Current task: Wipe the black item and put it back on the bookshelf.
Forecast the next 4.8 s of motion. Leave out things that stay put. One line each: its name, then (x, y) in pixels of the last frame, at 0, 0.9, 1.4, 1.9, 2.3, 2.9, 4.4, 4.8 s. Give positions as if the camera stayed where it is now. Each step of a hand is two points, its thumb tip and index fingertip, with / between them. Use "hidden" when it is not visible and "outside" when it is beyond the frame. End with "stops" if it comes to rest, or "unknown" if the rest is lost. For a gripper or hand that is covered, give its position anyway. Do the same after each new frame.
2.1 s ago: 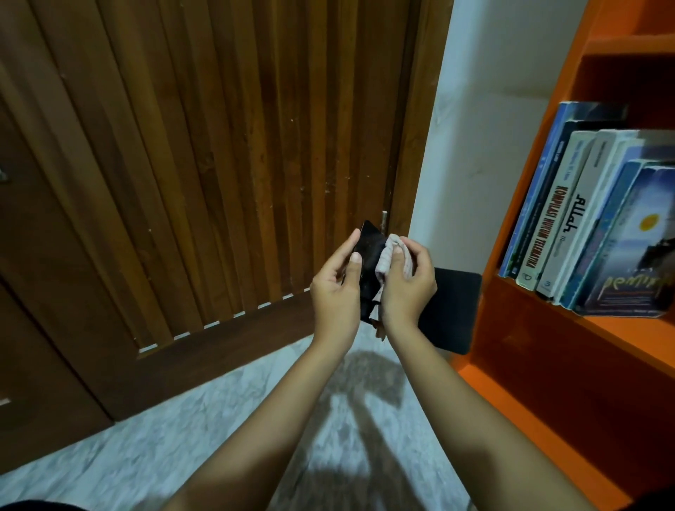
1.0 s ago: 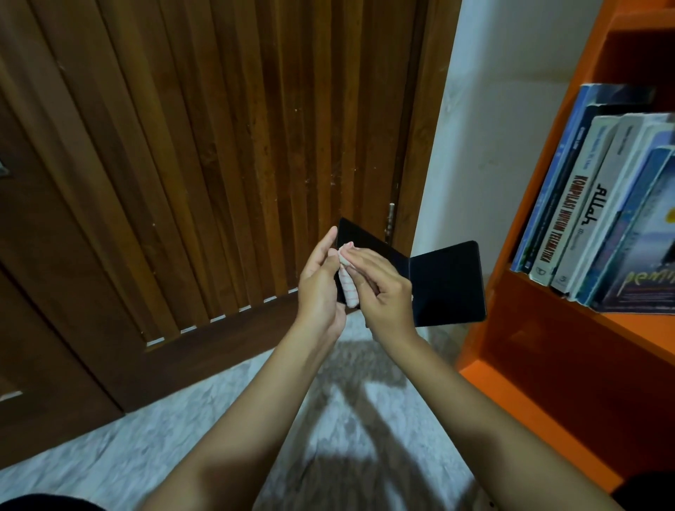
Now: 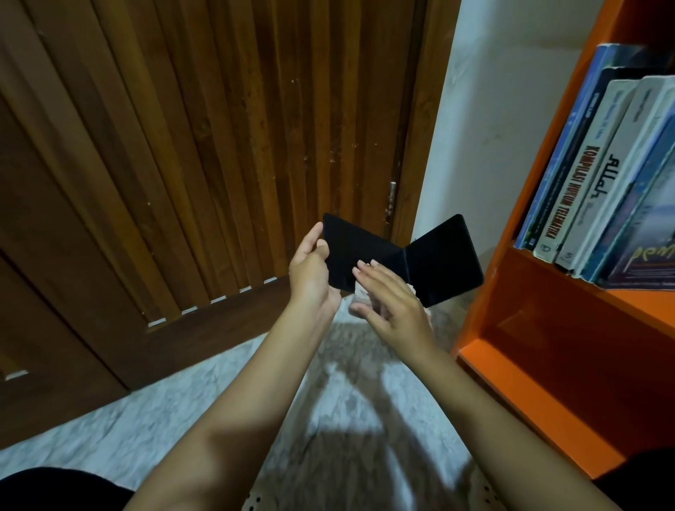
black metal bookend: (401, 263) (381, 250) (382, 265) (389, 246) (362, 221) (363, 289) (374, 294) (362, 325)
pink checked rag: (367, 297) (416, 285) (393, 214) (369, 236) (381, 283) (395, 278) (394, 329) (400, 422)
left hand: (324, 247)/(331, 224) (346, 241)/(335, 203) (372, 241)/(369, 202) (360, 239)/(347, 201) (337, 217)/(325, 184) (341, 228)/(343, 220) (342, 269)/(349, 263) (331, 303)/(335, 299)
right hand: (351, 301)/(356, 266) (418, 231)/(410, 229) (387, 171)/(391, 158) (368, 205)/(364, 187) (384, 261)/(375, 239) (402, 246)/(413, 231) (404, 305)/(406, 295) (407, 384)/(402, 383)

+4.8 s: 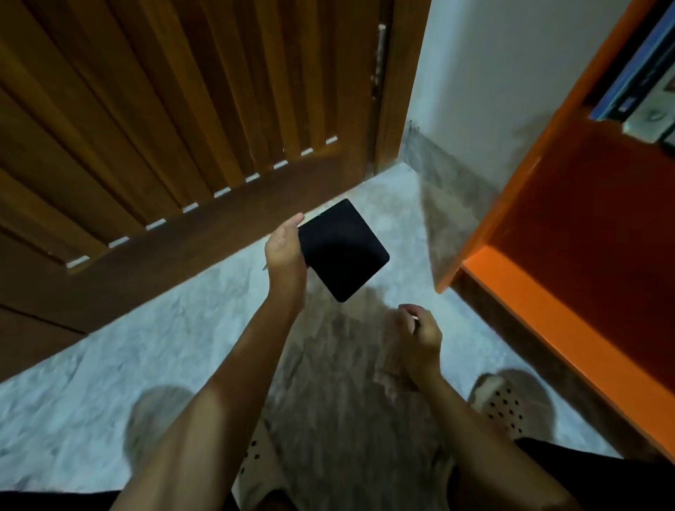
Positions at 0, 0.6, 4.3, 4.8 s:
black metal bookend: (343, 250) (350, 265) outside outside
pink checked rag: (393, 358) (374, 362) stops
left hand: (297, 225)/(304, 217) (305, 235)/(318, 227) outside outside
right hand: (402, 312)/(395, 311) (397, 323)/(394, 314) outside unknown

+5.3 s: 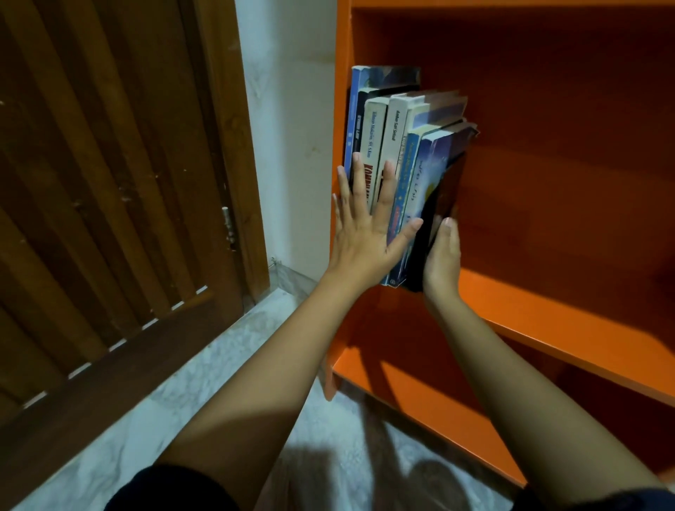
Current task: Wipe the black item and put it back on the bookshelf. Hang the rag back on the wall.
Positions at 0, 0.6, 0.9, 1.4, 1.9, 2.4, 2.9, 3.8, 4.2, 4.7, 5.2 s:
pink checked rag: hidden outside outside (269, 493) (243, 410) outside hidden hidden hidden hidden hidden
left hand: (417, 218)/(382, 162) (378, 303)/(360, 260) (295, 407)/(282, 380) (257, 477)/(251, 477) (231, 389)/(232, 385) outside unknown
right hand: (445, 212)/(430, 211) (399, 316)/(400, 309) (334, 414)/(335, 412) (283, 465)/(288, 450) (242, 391)/(238, 384) outside unknown

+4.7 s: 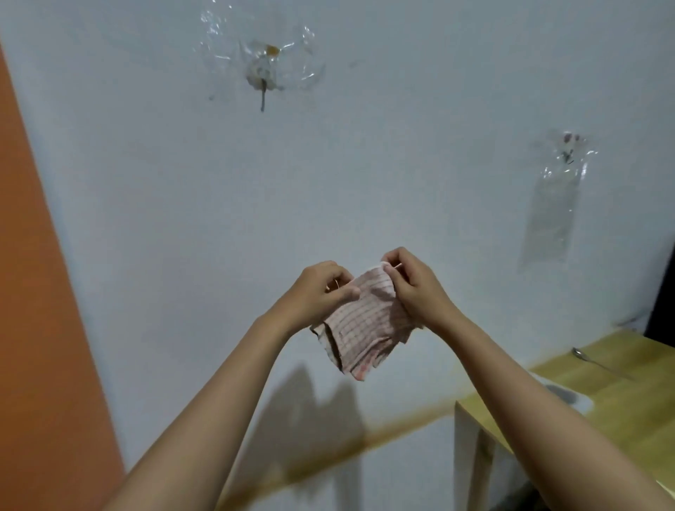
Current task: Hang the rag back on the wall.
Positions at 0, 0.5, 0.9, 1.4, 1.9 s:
pink checked rag: (367, 320) (288, 145) (269, 107) (272, 126) (277, 127)
left hand: (359, 289)/(355, 289) (264, 108)/(266, 108) (235, 69)/(235, 71) (235, 79)/(238, 74) (264, 104)/(261, 83)
right hand: (384, 266)/(381, 271) (293, 119)/(296, 115) (253, 80)/(259, 73) (259, 89)/(260, 80) (268, 97)/(260, 82)

